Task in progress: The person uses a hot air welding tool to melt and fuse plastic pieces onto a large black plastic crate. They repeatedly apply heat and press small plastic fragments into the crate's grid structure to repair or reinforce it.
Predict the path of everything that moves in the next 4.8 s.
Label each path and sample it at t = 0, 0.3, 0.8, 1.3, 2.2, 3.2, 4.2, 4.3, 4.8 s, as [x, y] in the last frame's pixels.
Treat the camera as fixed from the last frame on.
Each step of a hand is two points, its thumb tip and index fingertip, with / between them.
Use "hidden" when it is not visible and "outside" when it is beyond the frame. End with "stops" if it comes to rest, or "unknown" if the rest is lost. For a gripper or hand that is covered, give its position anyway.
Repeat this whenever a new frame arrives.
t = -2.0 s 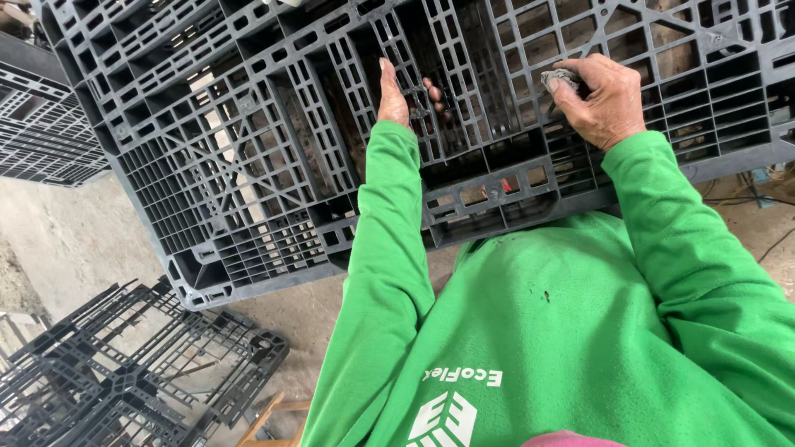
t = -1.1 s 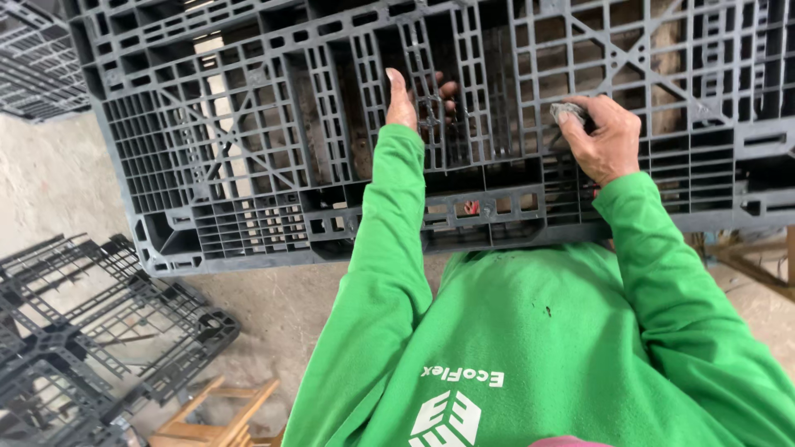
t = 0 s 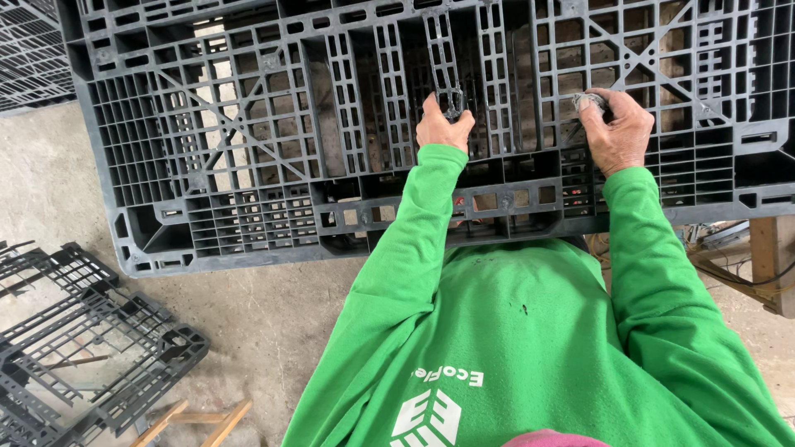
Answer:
small gray rag: [590, 103] [591, 102] [590, 105] [599, 107] [718, 81] outside outside hidden hidden
left hand: [468, 109]/[432, 90] [469, 107]/[434, 90] [469, 109]/[433, 89] [474, 102]/[434, 91] [552, 81]/[508, 47] outside outside outside outside
right hand: [586, 102]/[589, 94] [588, 100]/[591, 93] [586, 101]/[589, 94] [592, 105]/[599, 93] [714, 89]/[712, 72] outside outside outside unknown

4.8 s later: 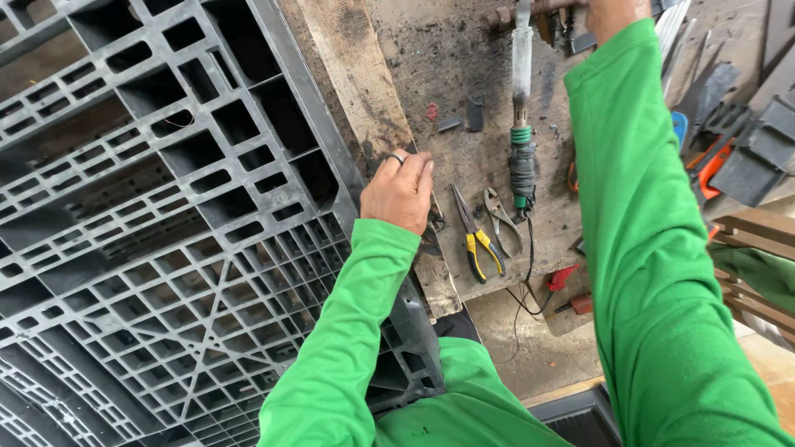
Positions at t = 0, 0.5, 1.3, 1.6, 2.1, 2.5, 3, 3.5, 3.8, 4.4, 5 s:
small black plastic strip: [476, 115] [462, 131] [380, 218] [356, 300] [200, 403] [166, 398] [170, 397] [175, 396] [178, 396] [200, 385] [200, 385]
green-handled plastic welding iron: [520, 118] [520, 118] [496, 196] [517, 316] [454, 378] [317, 442] outside outside outside outside outside
left hand: [434, 161]/[429, 154] [471, 153]/[446, 133] [348, 263]/[354, 254] [302, 373]/[307, 357] outside outside [128, 434]/[124, 437] [121, 434]/[117, 433] outside/[132, 441] outside/[130, 445] outside

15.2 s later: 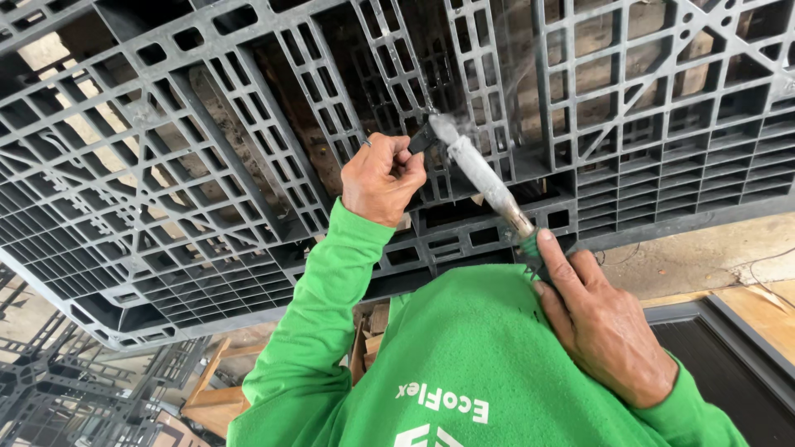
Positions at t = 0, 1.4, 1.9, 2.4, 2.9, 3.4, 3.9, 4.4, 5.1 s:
green-handled plastic welding iron: [518, 220] [500, 213] [502, 205] [505, 212] [509, 208] [511, 222] [511, 215] [513, 205] [533, 190]
right hand: [538, 291]/[546, 226] [520, 290]/[524, 220] [520, 281]/[526, 212] [521, 287]/[529, 217] [525, 283]/[534, 215] [531, 296]/[539, 227] [531, 288]/[539, 222] [536, 278]/[542, 215] [567, 260]/[559, 187]

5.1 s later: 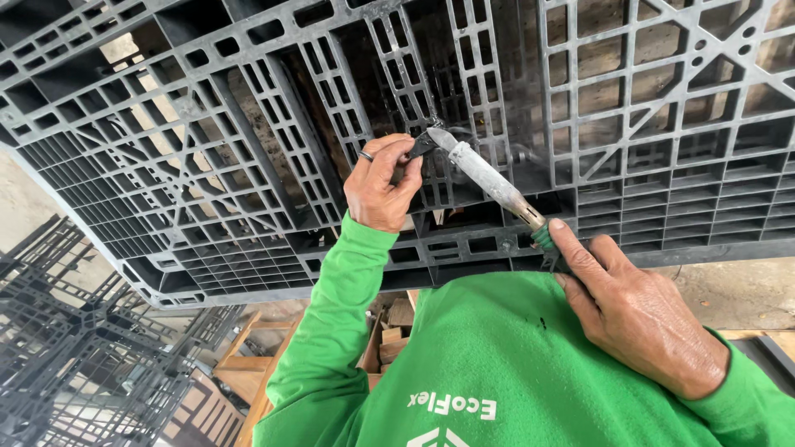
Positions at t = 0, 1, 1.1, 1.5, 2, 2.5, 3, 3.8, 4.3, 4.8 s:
small black plastic strip: [422, 144] [427, 144] [428, 143] [428, 142] [426, 140] [420, 108] [417, 109] [420, 115] [411, 113] [411, 120]
green-handled plastic welding iron: [527, 212] [524, 225] [523, 225] [532, 213] [539, 220] [513, 204] [507, 183] [504, 166] [498, 174] [527, 243]
left hand: [416, 160]/[409, 143] [419, 162]/[413, 152] [420, 163]/[413, 152] [417, 160]/[413, 151] [410, 152]/[408, 138] [410, 112]/[402, 99] [410, 107]/[405, 101] [412, 124]/[415, 108] [406, 122]/[406, 107] [404, 129]/[408, 115]
right hand: [554, 287]/[553, 212] [554, 301]/[551, 223] [554, 301]/[551, 223] [559, 287]/[557, 210] [566, 293]/[565, 219] [555, 271]/[545, 206] [550, 231]/[544, 190] [550, 204]/[546, 175] [546, 209]/[540, 188] [594, 307]/[573, 260]

